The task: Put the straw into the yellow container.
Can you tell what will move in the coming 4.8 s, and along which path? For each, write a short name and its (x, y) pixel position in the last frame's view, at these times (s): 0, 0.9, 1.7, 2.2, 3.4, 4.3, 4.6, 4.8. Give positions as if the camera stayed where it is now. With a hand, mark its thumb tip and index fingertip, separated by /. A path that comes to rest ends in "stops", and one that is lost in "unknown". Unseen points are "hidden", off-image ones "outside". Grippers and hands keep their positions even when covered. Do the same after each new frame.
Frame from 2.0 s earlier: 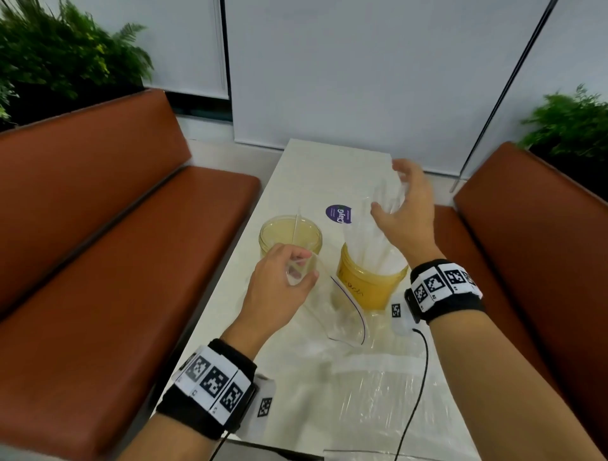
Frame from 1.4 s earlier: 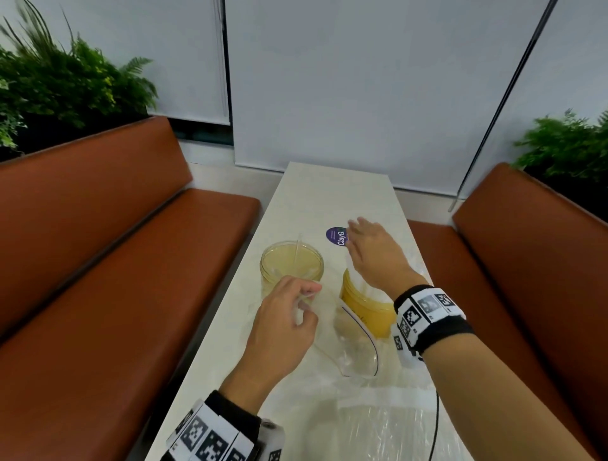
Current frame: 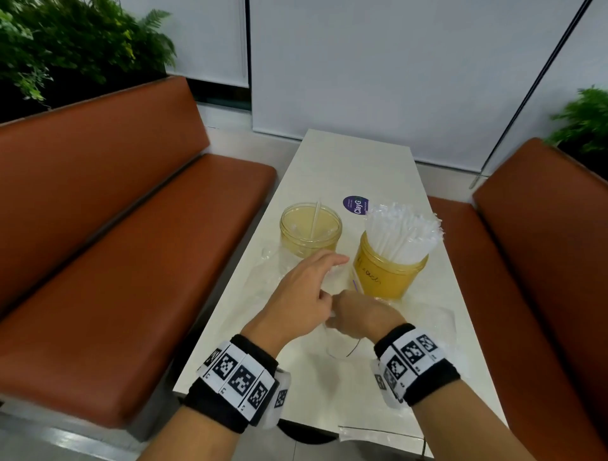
clear zip bag with dark seal: (334, 333) (347, 310) (348, 298) (353, 302) (352, 309) (361, 310) (362, 304) (355, 304)
bunch of white wrapped straws: hidden (349, 224) (411, 220) (396, 230) hidden hidden hidden hidden
left hand: (323, 292)/(350, 256) (346, 256)/(343, 257) (345, 265)/(341, 243) (344, 266)/(341, 245) (338, 267)/(340, 254) (339, 268)/(343, 257) (340, 266)/(344, 254) (326, 274)/(345, 254)
right hand: (326, 321)/(333, 316) (335, 211)/(344, 244) (399, 219)/(418, 218) (390, 189)/(390, 195) (384, 220)/(384, 195) (377, 216)/(393, 192) (373, 209)/(371, 193) (391, 204)/(392, 187)

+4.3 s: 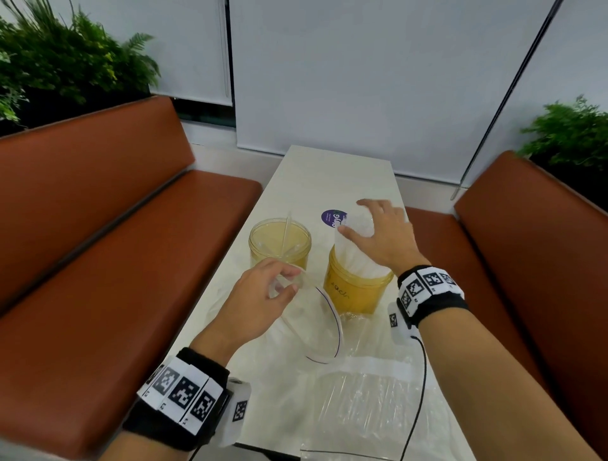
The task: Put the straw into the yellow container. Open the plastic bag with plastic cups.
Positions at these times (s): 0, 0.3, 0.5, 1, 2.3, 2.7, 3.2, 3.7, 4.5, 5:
clear zip bag with dark seal: (304, 328) (305, 322) (298, 322) (260, 316) (330, 435) stops
clear zip bag with blue seal: (368, 401) (368, 401) (368, 401) (368, 401) (404, 342) (418, 257) (320, 300) (308, 293) (319, 332) (318, 338)
left hand: (297, 284)/(302, 273) (298, 282)/(303, 270) (285, 290)/(304, 270) (280, 268)/(294, 240) (290, 365)/(292, 330) (325, 363)/(332, 343) (240, 230)/(249, 230) (292, 270)/(299, 270) (322, 283)/(316, 290) (335, 289)/(323, 299)
right hand: (340, 231)/(358, 207) (337, 224)/(337, 208) (354, 219)/(356, 201) (287, 234)/(288, 278) (389, 326)/(431, 315) (364, 275)/(334, 246) (268, 361)/(266, 358) (276, 362)/(243, 372) (337, 264)/(343, 282) (318, 276)/(343, 263)

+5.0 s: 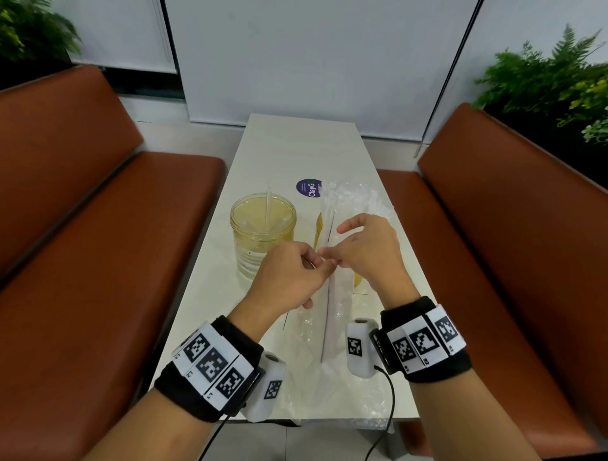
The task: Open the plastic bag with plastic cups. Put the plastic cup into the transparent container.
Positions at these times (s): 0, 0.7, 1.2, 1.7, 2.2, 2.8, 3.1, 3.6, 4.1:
clear zip bag with blue seal: (328, 309) (321, 314) (325, 304) (324, 307) (315, 312) (310, 312) (308, 314) (305, 309) (289, 309)
bundle of clear plastic straws: hidden hidden hidden hidden hidden hidden hidden (254, 225) (249, 152)
left hand: (335, 258)/(324, 270) (307, 244)/(302, 259) (275, 249)/(285, 244) (285, 273)/(261, 276) (276, 289)/(284, 234) (287, 266)/(284, 235) (325, 273)/(298, 243) (290, 246)/(289, 227) (282, 283)/(260, 254)
right hand: (315, 248)/(338, 231) (335, 242)/(326, 236) (386, 238)/(370, 235) (366, 251)/(371, 244) (296, 240)/(304, 231) (291, 269)/(295, 262) (279, 250)/(280, 242) (231, 249)/(265, 234) (252, 95)/(282, 129)

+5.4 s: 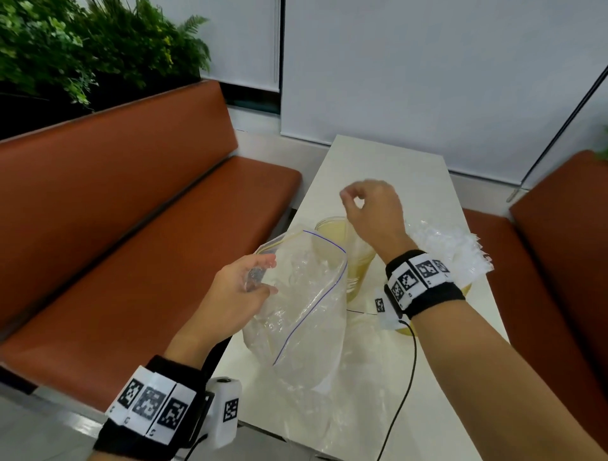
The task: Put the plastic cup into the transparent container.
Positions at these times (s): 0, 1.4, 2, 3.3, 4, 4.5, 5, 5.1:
clear zip bag with blue seal: (302, 314) (311, 347) (300, 345) (291, 316) (292, 339) (290, 338) (299, 330) (297, 330)
bundle of clear plastic straws: hidden (278, 266) (278, 226) (344, 242) (346, 237) (346, 237) hidden hidden
bundle of clear plastic straws: hidden hidden hidden hidden hidden (272, 318) (269, 248) (264, 243)
left hand: (275, 288)/(279, 263) (319, 283)/(299, 252) (315, 301)/(291, 269) (291, 284)/(283, 253) (259, 271)/(289, 244) (254, 267)/(281, 243) (299, 271)/(289, 254) (294, 263)/(289, 257)
right hand: (345, 191)/(344, 198) (240, 251)/(252, 231) (257, 192)/(277, 208) (337, 213)/(334, 210) (281, 332)/(265, 308) (269, 310)/(259, 291) (253, 226)/(253, 216) (240, 233)/(250, 200)

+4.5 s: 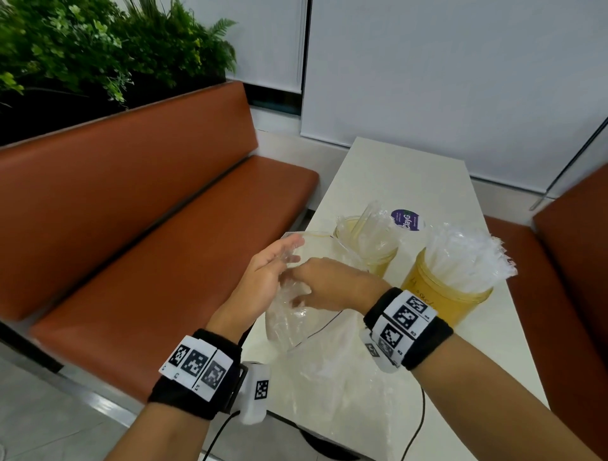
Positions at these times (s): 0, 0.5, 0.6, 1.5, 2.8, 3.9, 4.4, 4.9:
clear zip bag with blue seal: (313, 328) (323, 321) (320, 321) (308, 314) (312, 321) (306, 317) (305, 312) (307, 310)
bundle of clear plastic straws: (295, 309) (297, 241) (293, 236) (373, 201) hidden hidden hidden hidden
bundle of clear plastic straws: hidden hidden hidden hidden hidden (325, 212) (374, 207) (360, 237)
left hand: (281, 259)/(308, 237) (324, 264)/(314, 248) (319, 257)/(315, 250) (306, 263)/(300, 245) (284, 265)/(310, 236) (274, 231)/(298, 235) (276, 225)/(299, 228) (292, 229)/(308, 229)
right hand: (292, 301)/(283, 283) (285, 218)/(285, 209) (273, 224)/(283, 194) (366, 167)/(383, 175) (296, 291)/(294, 278) (326, 159)/(336, 169) (382, 160)/(386, 164) (357, 207)/(354, 196)

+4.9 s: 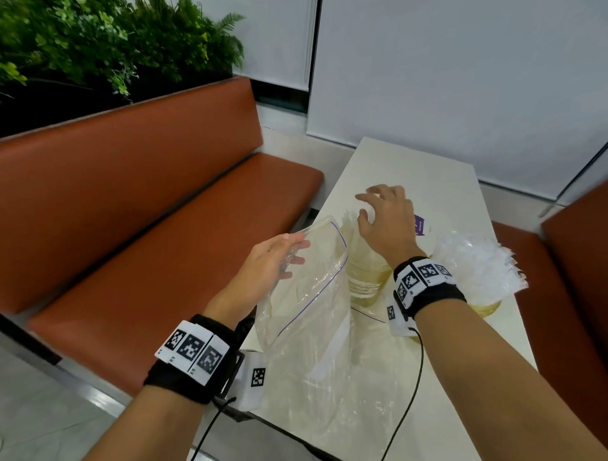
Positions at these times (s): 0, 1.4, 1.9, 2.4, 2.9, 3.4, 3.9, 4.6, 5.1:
clear zip bag with blue seal: (306, 318) (319, 332) (305, 330) (304, 321) (302, 314) (337, 319) (338, 321) (331, 324) (332, 329)
bundle of clear plastic straws: hidden (325, 307) (357, 197) (372, 197) (376, 217) (373, 212) (375, 210) (360, 229) hidden
left hand: (293, 234)/(310, 234) (297, 267)/(316, 237) (278, 246)/(300, 237) (274, 247)/(292, 236) (277, 249)/(290, 238) (330, 240)/(332, 222) (335, 252)/(335, 261) (321, 241)/(322, 250) (332, 239)/(332, 244)
right hand: (362, 212)/(359, 199) (314, 287)/(328, 283) (375, 131)/(388, 140) (369, 154)/(380, 152) (378, 188)/(385, 182) (375, 185)/(381, 182) (370, 186)/(377, 181) (354, 194)/(348, 185) (322, 183)/(332, 200)

